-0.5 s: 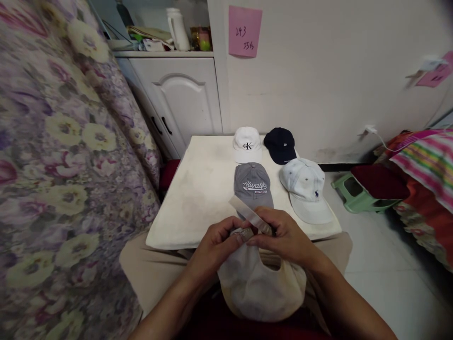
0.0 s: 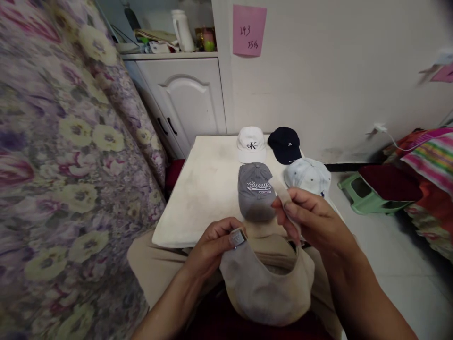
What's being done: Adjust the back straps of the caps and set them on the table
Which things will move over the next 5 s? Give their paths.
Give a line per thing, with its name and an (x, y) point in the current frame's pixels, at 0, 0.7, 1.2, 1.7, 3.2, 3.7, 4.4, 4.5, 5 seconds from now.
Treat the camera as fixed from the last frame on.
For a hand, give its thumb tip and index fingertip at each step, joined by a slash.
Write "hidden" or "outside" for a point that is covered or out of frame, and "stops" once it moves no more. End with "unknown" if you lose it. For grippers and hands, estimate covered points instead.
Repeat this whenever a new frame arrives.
left hand: (240, 237)/(243, 239) (243, 240)/(247, 238) (245, 241)/(251, 237) (252, 241)/(256, 238) (261, 233)/(256, 235) (261, 231)/(253, 231) stops
right hand: (284, 205)/(274, 209) (260, 235)/(262, 243) (262, 238)/(265, 246) (267, 236)/(271, 243) (265, 233)/(264, 233) (262, 237)/(260, 231) (262, 232)/(257, 228) (261, 231)/(259, 227) (259, 231)/(262, 228)

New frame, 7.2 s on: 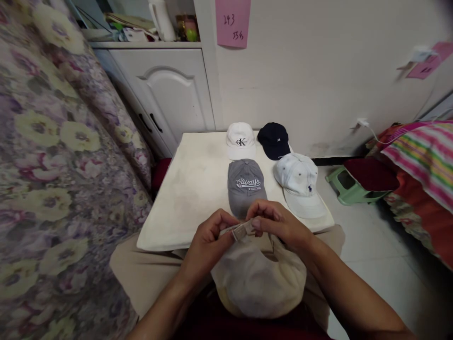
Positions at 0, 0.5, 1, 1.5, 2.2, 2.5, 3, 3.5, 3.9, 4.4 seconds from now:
left hand: (245, 228)/(239, 230) (243, 230)/(237, 230) (248, 237)/(239, 234) (249, 251)/(243, 241) (251, 249)/(245, 237) (250, 247)/(247, 246) (251, 241)/(250, 246) (249, 238)/(248, 246) (250, 240)/(246, 248) (250, 239)/(245, 251)
right hand: (248, 226)/(249, 224) (251, 223)/(255, 230) (248, 233)/(255, 236) (255, 240)/(260, 240) (254, 246)/(257, 240) (256, 236)/(260, 240) (249, 248)/(252, 239) (246, 248)/(251, 236) stops

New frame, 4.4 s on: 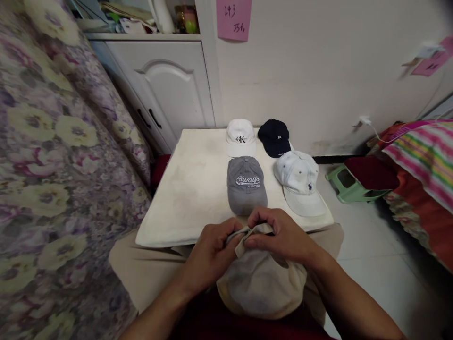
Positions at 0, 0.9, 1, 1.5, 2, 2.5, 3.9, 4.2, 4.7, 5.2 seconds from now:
beige baseball cap: (260, 278) (262, 278) (262, 277) (258, 276) (253, 275) (248, 271) (260, 282) (261, 279) (266, 277) (267, 270)
left hand: (249, 237)/(244, 249) (253, 242)/(245, 250) (253, 239)/(248, 247) (245, 233)/(246, 240) (242, 238)/(237, 247) (230, 230)/(235, 232) (239, 259)/(234, 263) (238, 269)/(232, 267) (245, 277)/(237, 275) (257, 245)/(245, 251)
right hand: (244, 243)/(251, 235) (247, 237)/(253, 233) (246, 236)/(253, 232) (258, 228)/(260, 232) (258, 226)/(264, 231) (271, 229)/(270, 230) (299, 265)/(292, 261) (276, 224)/(283, 232) (275, 228)/(274, 227) (283, 215)/(279, 215)

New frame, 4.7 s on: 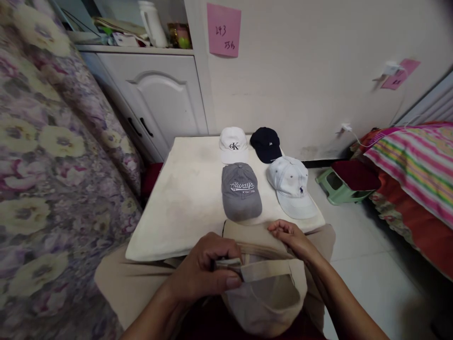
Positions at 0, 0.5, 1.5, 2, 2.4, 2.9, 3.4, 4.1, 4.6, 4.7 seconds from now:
left hand: (243, 280)/(236, 280) (254, 249)/(242, 256) (249, 246)/(247, 249) (242, 241)/(242, 253) (240, 233)/(237, 248) (240, 230)/(235, 248) (241, 228)/(235, 245) (239, 226)/(236, 242) stops
right hand: (270, 232)/(270, 232) (277, 219)/(274, 218) (247, 254)/(238, 240) (246, 249)/(247, 245) (242, 245)/(247, 243) (243, 243)/(245, 247) (247, 238)/(248, 241) (249, 237)/(250, 238) stops

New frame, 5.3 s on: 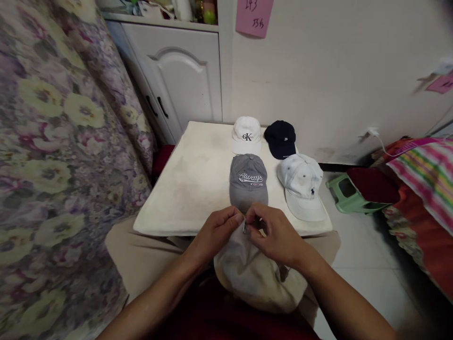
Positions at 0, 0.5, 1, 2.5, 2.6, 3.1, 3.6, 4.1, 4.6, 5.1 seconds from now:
right hand: (252, 228)/(251, 228) (250, 226)/(248, 229) (248, 231)/(246, 227) (251, 228)/(251, 218) (251, 228)/(251, 218) (251, 226)/(250, 216) (253, 227)/(252, 218) (251, 230)/(256, 221) (256, 235)/(251, 223) (254, 233)/(246, 225)

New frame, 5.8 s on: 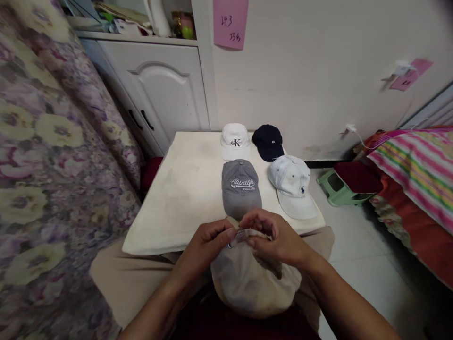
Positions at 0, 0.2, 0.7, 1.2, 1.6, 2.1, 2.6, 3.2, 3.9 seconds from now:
beige baseball cap: (254, 276) (253, 275) (254, 273) (251, 272) (251, 273) (250, 273) (249, 274) (244, 255) (244, 262)
left hand: (238, 230)/(232, 247) (236, 228)/(228, 246) (240, 230)/(236, 242) (235, 224)/(231, 242) (237, 224)/(232, 240) (235, 233)/(224, 247) (231, 235)/(226, 244) (215, 217)/(214, 223) (210, 228)/(221, 231)
right hand: (247, 244)/(241, 228) (245, 248)/(238, 226) (243, 244)/(234, 224) (238, 238)/(239, 231) (237, 239)/(237, 235) (236, 238)/(238, 232) (239, 230)/(238, 225) (291, 249)/(272, 236) (280, 222)/(275, 222)

